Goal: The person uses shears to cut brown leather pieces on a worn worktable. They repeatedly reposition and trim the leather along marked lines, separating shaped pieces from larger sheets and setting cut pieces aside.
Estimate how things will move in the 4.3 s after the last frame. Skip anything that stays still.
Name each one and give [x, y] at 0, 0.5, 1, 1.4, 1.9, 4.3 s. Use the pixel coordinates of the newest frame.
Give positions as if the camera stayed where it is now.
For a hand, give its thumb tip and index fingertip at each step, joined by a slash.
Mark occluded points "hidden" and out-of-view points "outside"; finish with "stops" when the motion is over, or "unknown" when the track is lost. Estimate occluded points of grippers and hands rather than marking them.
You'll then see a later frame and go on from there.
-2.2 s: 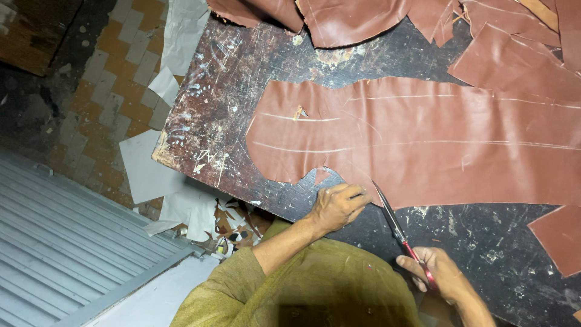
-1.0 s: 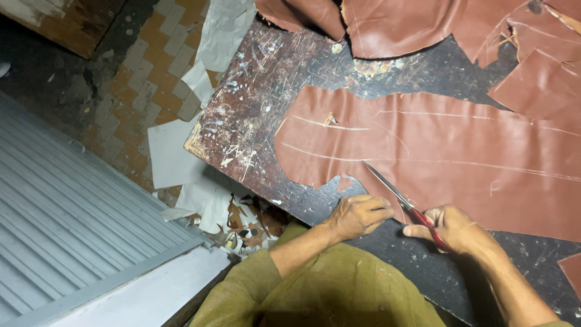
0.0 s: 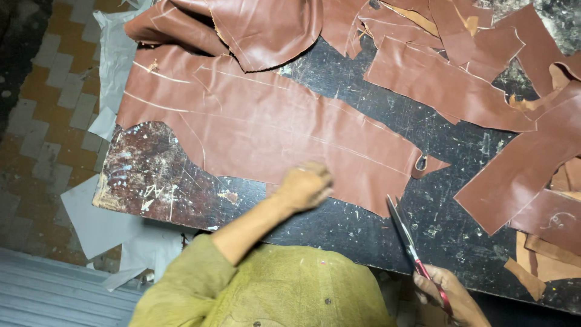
red-handled shears: [413, 254] [440, 257] [431, 237] [411, 223] [388, 210] [274, 148]
chalk-marked brown leather sheet: [272, 127] [274, 152] [271, 153] [273, 150] [274, 151] hidden
left hand: [331, 192]/[326, 182] [374, 246]/[376, 236] [374, 251]/[373, 240] stops
right hand: [415, 277]/[422, 291] [442, 271]/[454, 280] [437, 257]/[454, 260] [418, 242]/[432, 245] [399, 227]/[414, 230] [311, 167]/[318, 164]

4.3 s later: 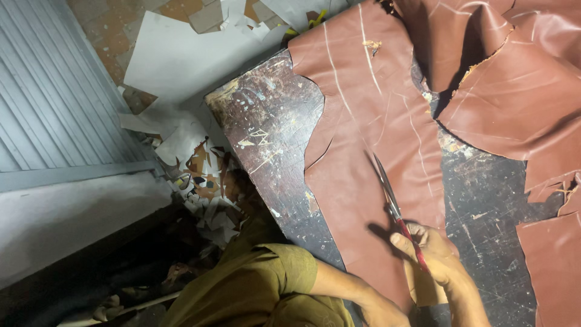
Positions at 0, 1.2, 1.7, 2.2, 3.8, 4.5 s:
red-handled shears: [396, 213] [378, 170] [408, 155] [458, 269] [492, 326] [492, 326]
chalk-marked brown leather sheet: hidden hidden hidden [378, 152] [409, 147] [386, 140]
wide tapered brown leather panel: hidden hidden hidden [358, 215] outside outside
right hand: [394, 242]/[397, 241] [375, 204]/[390, 207] [417, 191]/[441, 183] [436, 291]/[440, 287] outside [423, 259]/[420, 268]

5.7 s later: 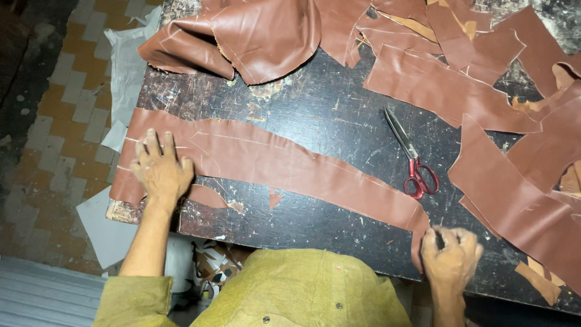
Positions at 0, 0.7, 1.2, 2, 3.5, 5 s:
red-handled shears: [413, 158] [444, 205] [402, 270] [404, 256] [438, 225] [379, 186]
chalk-marked brown leather sheet: [259, 159] [259, 160] [262, 165] [262, 165] [252, 167] [241, 166]
left hand: [188, 157]/[167, 130] [397, 246]/[419, 213] [392, 241]/[404, 221] [391, 234]/[398, 230] [404, 229]/[399, 228] [401, 232]/[409, 231]
right hand: [431, 231]/[436, 226] [432, 224]/[430, 233] [394, 291]/[383, 306] [388, 269]/[384, 291] [452, 247]/[463, 247] [389, 204]/[405, 203]

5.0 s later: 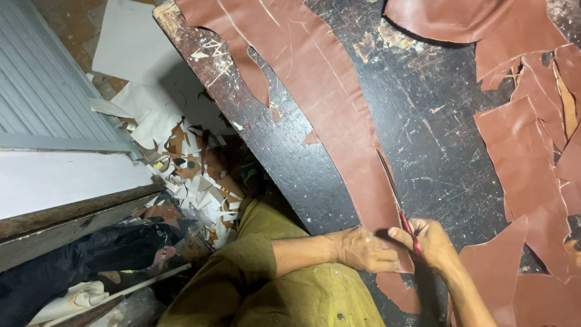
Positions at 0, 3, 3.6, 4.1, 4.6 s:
red-handled shears: [401, 211] [336, 78] [390, 205] [354, 215] [317, 225]
chalk-marked brown leather sheet: [313, 86] [306, 81] [320, 90] [351, 129] [372, 132]
left hand: [387, 261]/[395, 265] [381, 256]/[383, 254] [300, 108]/[313, 88] [310, 149]/[322, 138] [318, 163]/[333, 147]
right hand: [391, 231]/[404, 242] [327, 104]/[353, 110] [380, 230]/[396, 226] unknown

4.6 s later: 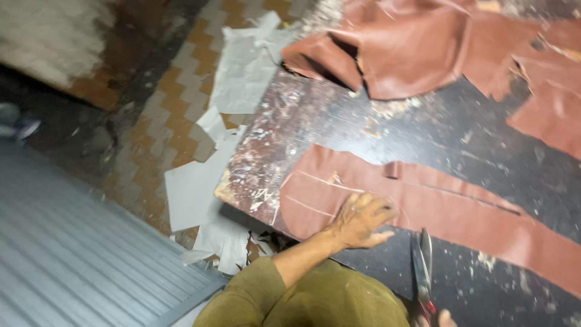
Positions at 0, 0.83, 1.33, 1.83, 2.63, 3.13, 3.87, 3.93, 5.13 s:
red-handled shears: [424, 289] [421, 269] hidden hidden [426, 247] [418, 227] [413, 221] [411, 228] [488, 260]
chalk-marked brown leather sheet: [422, 200] [452, 215] outside outside [417, 201] [402, 196] [397, 194] [381, 191] [318, 185]
left hand: [389, 235]/[393, 214] [383, 233]/[387, 227] unknown
right hand: [437, 296]/[414, 300] [410, 292]/[426, 313] unknown

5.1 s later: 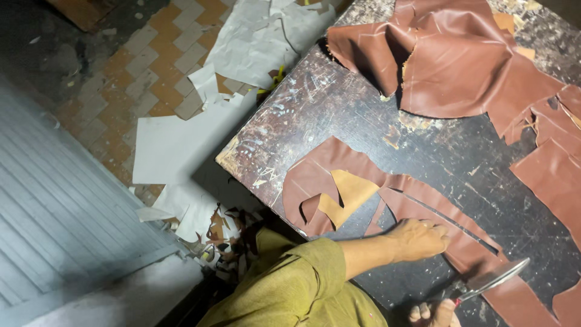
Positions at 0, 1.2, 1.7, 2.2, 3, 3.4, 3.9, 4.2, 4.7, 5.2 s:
red-handled shears: [468, 292] [432, 269] [521, 326] [412, 282] outside [458, 309] [432, 293] [437, 291] [407, 267] [396, 247]
chalk-marked brown leather sheet: [329, 186] [329, 186] [329, 186] [332, 180] [402, 194] [424, 190] [415, 196] [408, 204] stops
long curved brown leather strip: [472, 259] [455, 301] [479, 312] outside stops
left hand: [431, 250]/[434, 244] [410, 246]/[411, 238] [489, 302]/[498, 291] [354, 207]/[345, 178] [433, 269]/[435, 261] [395, 160]/[406, 143] [391, 248]/[391, 238] [383, 259]/[376, 255] [380, 250]/[382, 246] [381, 251]/[383, 249]
right hand: [438, 291]/[427, 294] [425, 290]/[438, 306] [472, 299]/[465, 309] [406, 306]/[423, 315] outside [440, 324]/outside [438, 312]/outside [450, 309]/[455, 325] [412, 287]/[416, 303] [398, 267]/[400, 285]

